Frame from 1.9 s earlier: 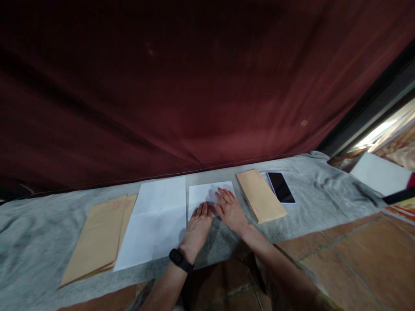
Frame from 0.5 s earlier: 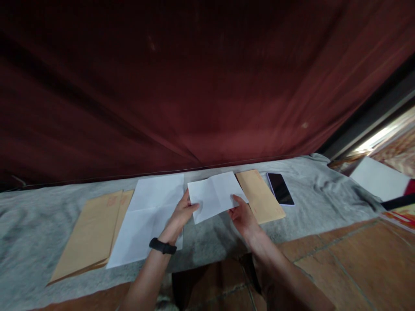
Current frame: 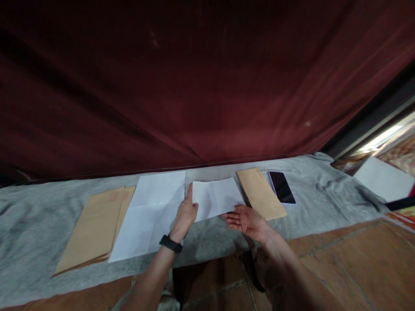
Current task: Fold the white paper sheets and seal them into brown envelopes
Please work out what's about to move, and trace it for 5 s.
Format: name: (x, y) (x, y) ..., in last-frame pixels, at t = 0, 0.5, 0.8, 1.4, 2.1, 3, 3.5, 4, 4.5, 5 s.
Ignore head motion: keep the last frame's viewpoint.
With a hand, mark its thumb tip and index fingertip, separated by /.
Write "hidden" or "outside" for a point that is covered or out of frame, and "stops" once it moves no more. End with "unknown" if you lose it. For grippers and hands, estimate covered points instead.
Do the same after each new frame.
left hand: (195, 205)/(189, 185) (197, 206)/(192, 186) (197, 206)/(191, 187) (208, 211)/(213, 204) (214, 221)/(224, 211) (215, 199)/(213, 188) (214, 200)/(209, 188) (217, 202)/(214, 190) (225, 211)/(221, 195) (225, 218)/(224, 201)
right hand: (234, 210)/(231, 212) (224, 207)/(216, 200) (218, 209)/(211, 199) (221, 207)/(211, 199) (217, 196)/(211, 189) (219, 196)/(215, 188) (222, 195)/(220, 186) (226, 195)/(225, 185) stops

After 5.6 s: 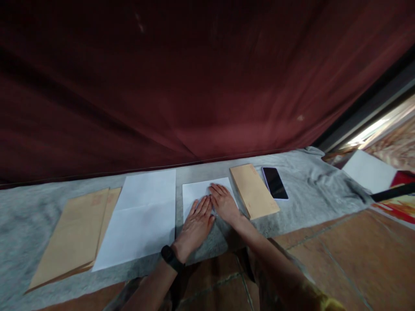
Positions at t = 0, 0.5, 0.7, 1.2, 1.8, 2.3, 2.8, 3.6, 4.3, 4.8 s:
left hand: (213, 218)/(214, 203) (212, 227)/(217, 218) (211, 229)/(217, 220) (210, 230)/(217, 220) (209, 232)/(218, 220) (208, 231)/(218, 220) (207, 217)/(214, 210) (203, 202)/(199, 188) (212, 204)/(213, 193) (208, 204)/(210, 194)
right hand: (212, 197)/(208, 189) (211, 199)/(206, 189) (211, 206)/(207, 191) (207, 195)/(207, 184) (209, 183)/(209, 180) (212, 182)/(210, 178) (210, 202)/(205, 193) (213, 202)/(211, 191) (214, 203)/(215, 189) (213, 201)/(215, 189)

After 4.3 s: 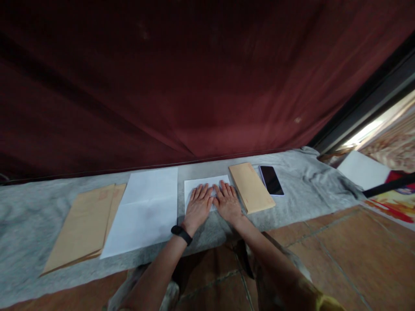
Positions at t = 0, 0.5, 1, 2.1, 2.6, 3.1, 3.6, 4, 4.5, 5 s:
left hand: (211, 199)/(213, 189) (208, 200)/(209, 191) (208, 199)/(209, 191) (204, 192)/(202, 182) (203, 197)/(202, 186) (208, 198)/(207, 187) (212, 200)/(210, 188) (212, 204)/(210, 189) (206, 200)/(209, 189) (209, 194)/(212, 184)
right hand: (214, 199)/(214, 186) (213, 197)/(214, 186) (213, 197)/(215, 186) (212, 191)/(209, 182) (210, 190)/(207, 183) (214, 189)/(214, 179) (218, 191)/(219, 180) (215, 199)/(212, 188) (214, 204)/(212, 189) (214, 206)/(212, 190)

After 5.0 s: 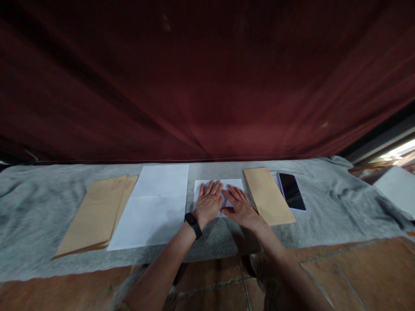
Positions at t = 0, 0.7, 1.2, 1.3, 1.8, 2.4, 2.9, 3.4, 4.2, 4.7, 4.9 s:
left hand: (220, 197)/(223, 187) (220, 200)/(222, 190) (221, 211)/(225, 201) (221, 213)/(226, 205) (219, 215)/(224, 217) (218, 219)/(226, 217) (216, 224)/(226, 220) (216, 226)/(226, 222) (217, 220)/(226, 220) (217, 195)/(224, 187) (218, 194)/(223, 185)
right hand: (224, 210)/(223, 192) (227, 202)/(223, 190) (227, 198)/(217, 192) (224, 198)/(215, 191) (221, 195)/(215, 185) (222, 202)/(219, 187) (220, 197)/(219, 184) (219, 188)/(221, 180) (224, 205)/(216, 197) (223, 209)/(217, 199) (223, 210)/(217, 200)

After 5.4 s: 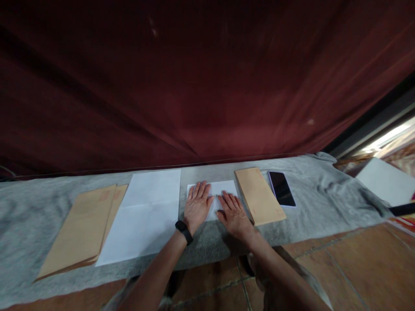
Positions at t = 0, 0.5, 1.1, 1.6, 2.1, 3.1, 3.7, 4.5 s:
folded white paper sheet: (213, 200) (213, 200) (213, 200) (211, 198) (211, 193) (202, 200) (206, 199) (208, 207)
left hand: (212, 198)/(210, 186) (204, 205)/(201, 191) (215, 215)/(218, 201) (219, 219)/(216, 199) (213, 205)/(210, 192) unknown
right hand: (219, 213)/(219, 198) (221, 211)/(223, 196) (226, 209)/(228, 194) (230, 198)/(232, 184) (234, 191)/(231, 191) (204, 238)/(194, 230) (231, 204)/(226, 191) (231, 221)/(222, 209)

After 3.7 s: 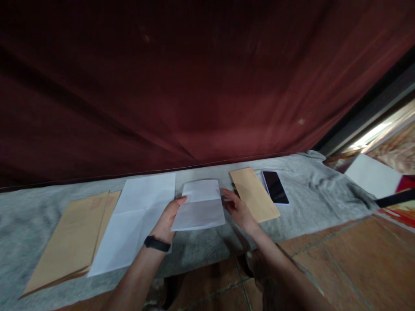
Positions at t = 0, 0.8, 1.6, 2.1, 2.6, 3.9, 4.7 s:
folded white paper sheet: (201, 201) (204, 209) (203, 210) (203, 211) (203, 207) (203, 198) (203, 199)
left hand: (191, 200)/(195, 200) (189, 208)/(186, 198) (209, 223)/(214, 213) (211, 247)/(216, 218) (188, 226)/(192, 207) (188, 204)/(187, 195) (189, 205)/(188, 196)
right hand: (226, 205)/(221, 193) (227, 222)/(218, 211) (230, 215)/(218, 211) (230, 216)/(218, 210) (227, 213)/(219, 209) (220, 203)/(222, 202) (220, 204)/(221, 196)

